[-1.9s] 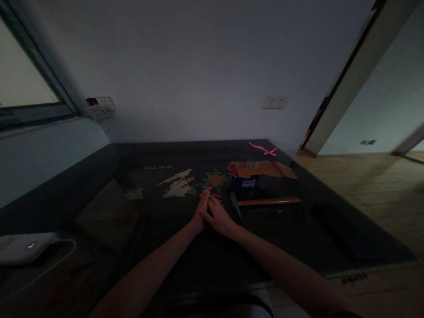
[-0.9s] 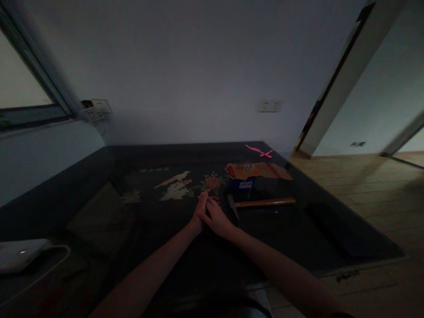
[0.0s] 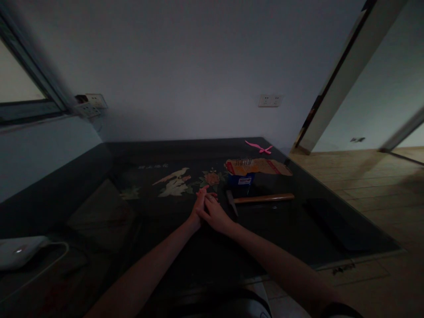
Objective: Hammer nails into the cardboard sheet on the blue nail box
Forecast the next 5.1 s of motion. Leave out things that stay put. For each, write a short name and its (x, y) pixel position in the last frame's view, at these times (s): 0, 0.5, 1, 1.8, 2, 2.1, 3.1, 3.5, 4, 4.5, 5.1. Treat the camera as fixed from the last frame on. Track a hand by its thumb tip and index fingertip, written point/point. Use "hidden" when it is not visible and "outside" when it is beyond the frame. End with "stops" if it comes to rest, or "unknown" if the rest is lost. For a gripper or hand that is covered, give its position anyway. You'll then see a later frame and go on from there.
left hand: (204, 189)/(208, 186) (205, 189)/(208, 186) (204, 189)/(208, 186) (204, 189)/(208, 186) (204, 189)/(209, 186) (203, 189)/(210, 186) (208, 190)/(218, 192) (210, 192)/(219, 193) (211, 193)/(218, 193) (229, 186)/(223, 173) (239, 181)/(232, 168)
right hand: (196, 210)/(196, 194) (196, 210)/(196, 194) (196, 210)/(195, 194) (196, 210)/(195, 194) (196, 211)/(195, 195) (197, 215)/(196, 194) (232, 212)/(226, 213) (231, 213)/(226, 213) (233, 214)/(227, 214) (275, 205)/(270, 193) (277, 205)/(270, 198)

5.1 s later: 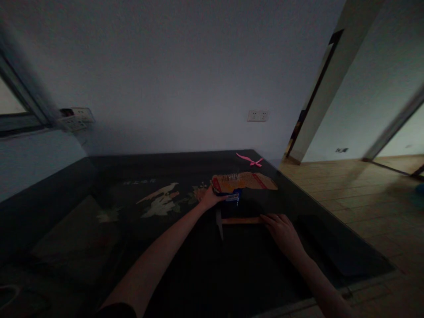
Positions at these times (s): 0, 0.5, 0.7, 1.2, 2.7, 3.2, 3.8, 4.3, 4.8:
hammer with wooden handle: (246, 221) (240, 239) (242, 243) (226, 237) hidden (164, 194) stops
brown cardboard sheet with red stripes: (243, 181) (196, 188) (191, 195) (185, 203) (175, 216) (175, 221) (206, 229) stops
blue nail box: (230, 196) (185, 206) (180, 215) (172, 226) (155, 235) (156, 240) (185, 254) stops
left hand: (228, 198)/(222, 184) (181, 209)/(172, 193) (175, 217)/(164, 199) (165, 229)/(157, 208) (144, 239)/(149, 209) (141, 244)/(149, 214) (148, 223)/(154, 212) (171, 230)/(172, 229) (171, 227)/(173, 225)
right hand: (268, 224)/(260, 216) (269, 257)/(262, 246) (274, 267)/(265, 250) (248, 264)/(242, 247) unknown

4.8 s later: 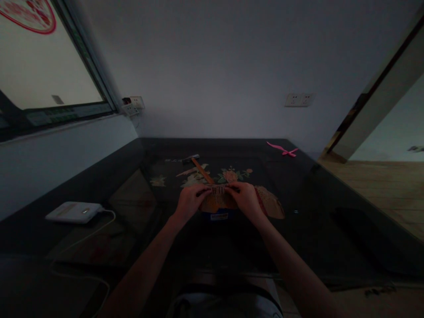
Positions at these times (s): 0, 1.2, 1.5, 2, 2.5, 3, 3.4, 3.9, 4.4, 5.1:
left hand: (210, 191)/(211, 191) (166, 200)/(168, 198) (165, 199)/(169, 196) (175, 198)/(177, 194) (213, 194)/(213, 189) (215, 192)/(217, 190) (204, 186)/(204, 186) (163, 203)/(162, 203) (164, 203)/(165, 200) (175, 204)/(178, 194)
right hand: (227, 187)/(224, 190) (166, 215)/(167, 208) (165, 217)/(165, 207) (212, 254)/(205, 251) (238, 225)/(230, 220) (220, 190)/(218, 191) (220, 186)/(219, 187) (168, 227)/(169, 225) (167, 210)/(170, 203) (248, 248)/(242, 250)

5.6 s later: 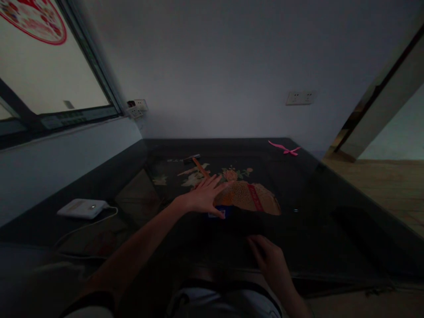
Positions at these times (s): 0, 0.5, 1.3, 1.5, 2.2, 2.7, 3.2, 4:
brown cardboard sheet with red stripes: (236, 195) (223, 170) (176, 162) (177, 163) stops
blue nail box: (217, 213) (202, 193) (167, 181) (168, 181) (172, 179) stops
left hand: (223, 219)/(230, 183) (208, 198)/(212, 168) (174, 178)/(170, 159) unknown
right hand: (251, 243)/(246, 243) (252, 241)/(247, 241) (251, 240)/(247, 240) (250, 240)/(246, 240) (251, 240)/(247, 241) (249, 240)/(246, 241) (250, 240)/(246, 240) (233, 211)/(228, 212)

